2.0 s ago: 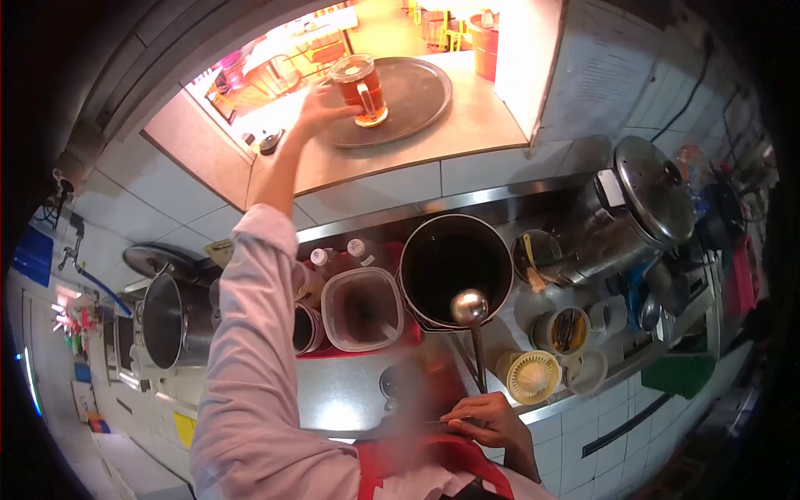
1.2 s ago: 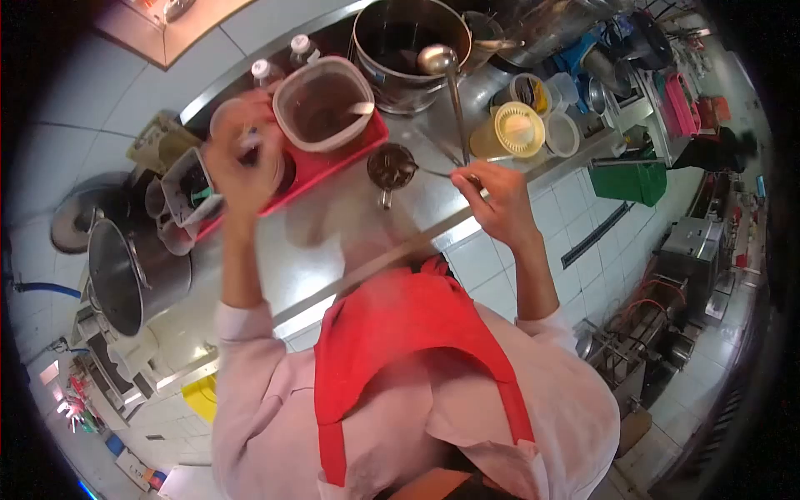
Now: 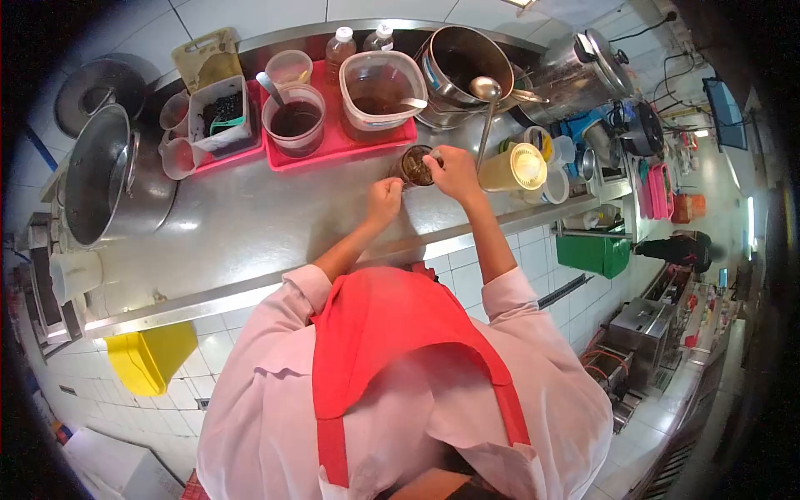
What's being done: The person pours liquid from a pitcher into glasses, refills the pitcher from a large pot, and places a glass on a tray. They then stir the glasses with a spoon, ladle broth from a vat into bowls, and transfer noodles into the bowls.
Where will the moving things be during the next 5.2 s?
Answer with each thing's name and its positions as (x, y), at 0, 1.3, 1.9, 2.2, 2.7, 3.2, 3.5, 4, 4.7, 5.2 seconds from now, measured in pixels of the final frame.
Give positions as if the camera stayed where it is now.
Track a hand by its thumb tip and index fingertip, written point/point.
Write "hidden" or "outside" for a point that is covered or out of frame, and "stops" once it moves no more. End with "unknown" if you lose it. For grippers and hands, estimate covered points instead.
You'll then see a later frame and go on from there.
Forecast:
glass mug of iced tea: (416, 166) (431, 185) (462, 33) outside outside outside outside outside outside hidden
long metal stirring spoon: (428, 160) (496, 191) (590, 91) (556, 94) (536, 89) (537, 87) (537, 88) hidden hidden hidden
left hand: (398, 180)/(395, 196) (398, 187)/(399, 207) (406, 14)/(417, 36) outside outside outside outside (488, 7)/outside (483, 281)/(475, 274) (547, 301)/(540, 296)
right hand: (431, 154)/(440, 158) (516, 206)/(519, 196) (610, 112)/(605, 107) (568, 91)/(565, 90) (546, 93)/(548, 92) (544, 92)/(546, 90) (544, 95)/(544, 90) (600, 145)/(607, 134) (515, 325)/(509, 321) (619, 301)/(619, 297)

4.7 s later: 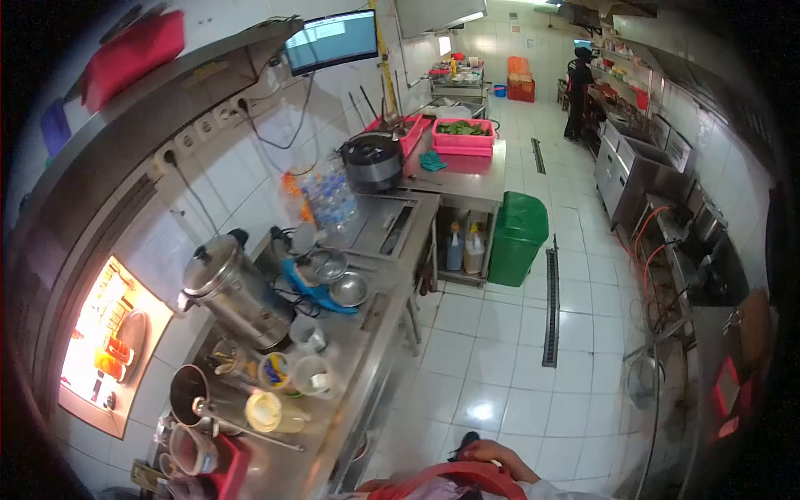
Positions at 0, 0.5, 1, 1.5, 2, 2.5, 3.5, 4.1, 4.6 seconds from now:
left hand: (407, 458)/(403, 456) (498, 380)/(493, 380) (600, 218)/(595, 223) (606, 167)/(604, 168) (594, 134)/(594, 134) (543, 101)/(540, 101) (480, 88)/(479, 88) (487, 88)/(485, 85) (488, 86)/(486, 83)
right hand: (465, 459)/(464, 457) (544, 277)/(542, 270) (624, 328)/(622, 335) (587, 181)/(585, 185) (582, 144)/(580, 147) (548, 92)/(544, 92) (493, 92)/(494, 94) (478, 87)/(479, 89) (482, 80)/(481, 79)

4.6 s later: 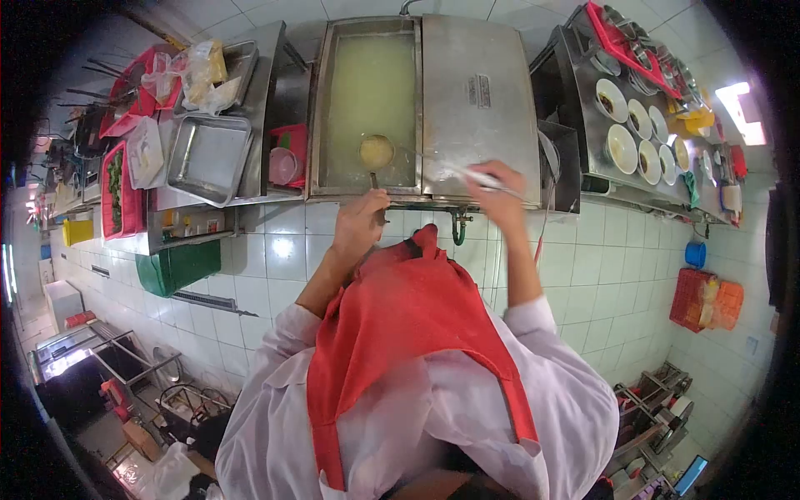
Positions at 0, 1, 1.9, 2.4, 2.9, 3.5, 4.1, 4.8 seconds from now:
noodle strainer with wooden handle: (375, 159) (370, 163) (364, 167) (364, 166) (367, 160) (396, 164) (354, 178) (316, 86)
slim metal tongs: (465, 172) (396, 179) (399, 173) (398, 175) (435, 178) (578, 197) hidden hidden
portion of yellow noodles: (375, 152) (369, 157) (364, 160) (364, 160) (366, 155) (400, 162) (351, 172) (313, 95)
left hand: (380, 213)/(385, 202) (375, 225)/(383, 216) (373, 225)/(382, 217) (374, 228)/(383, 220) (361, 199)/(361, 192) (343, 198)/(342, 197) (390, 231)/(386, 228) (304, 366)/(298, 362)
right hand: (470, 179)/(473, 171) (395, 176)/(403, 176) (402, 168)/(411, 175) (399, 176)/(408, 181) (433, 177)/(442, 187) (575, 196)/(571, 202) (373, 184)/(363, 180) (308, 36)/(290, 52)

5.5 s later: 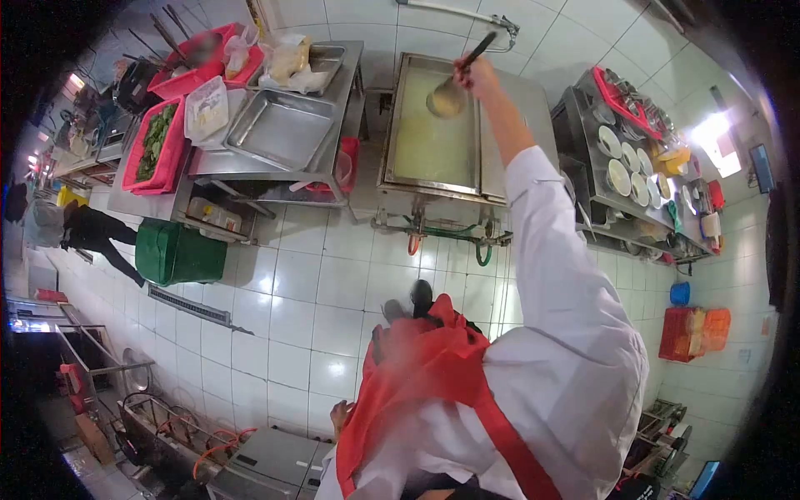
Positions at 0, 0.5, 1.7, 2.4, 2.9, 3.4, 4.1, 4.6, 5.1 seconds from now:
noodle strainer with wooden handle: (449, 96) (452, 98) (658, 159) (662, 167) (483, 36) (218, 97) hidden hidden hidden
portion of yellow noodles: (445, 101) (451, 100) hidden (639, 191) stops
left hand: (346, 401)/(346, 402) (334, 382)/(336, 383) (442, 355)/(435, 354) unknown
right hand: (462, 57)/(455, 63) (471, 109)/(461, 113) (651, 202)/(655, 190) (645, 194)/(650, 190) (533, 92)/(523, 91) (294, 86)/(297, 90) (427, 246)/(415, 244) (636, 264)/(634, 259) (643, 172)/(641, 172)

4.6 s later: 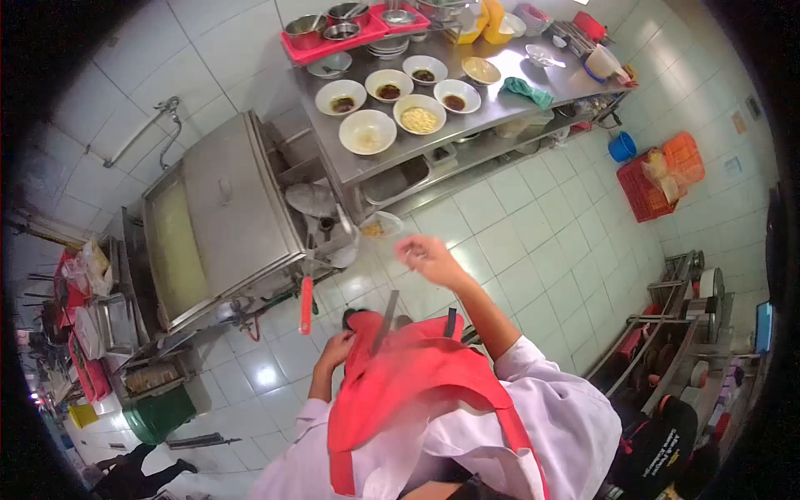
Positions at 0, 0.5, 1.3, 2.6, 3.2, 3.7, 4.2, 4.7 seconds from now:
portion of yellow noodles: (419, 119) (419, 119) (424, 114) (528, 33) (525, 28) (535, 25) (544, 19) (549, 21)
white ceramic bowl: (419, 115) (419, 115) (426, 114) (518, 42) (525, 29) (532, 26) stops
metal fork: hidden hidden (403, 67) (538, 25) (526, 28) (533, 22) (541, 3) (543, 4)
left hand: (357, 336)/(354, 336) (419, 143)/(413, 139) (413, 135)/(404, 140) (493, 34)/(491, 42) (499, 19)/(500, 27) (510, 20)/(506, 24) (521, 25)/(510, 33) (521, 24)/(514, 29)
right hand: (400, 258)/(395, 251) (391, 93)/(393, 93) (410, 64)/(411, 66) (544, 22)/(545, 21) (531, 26)/(532, 25) (535, 24)/(533, 23) (544, 1)/(544, 0) (547, 4)/(548, 3)

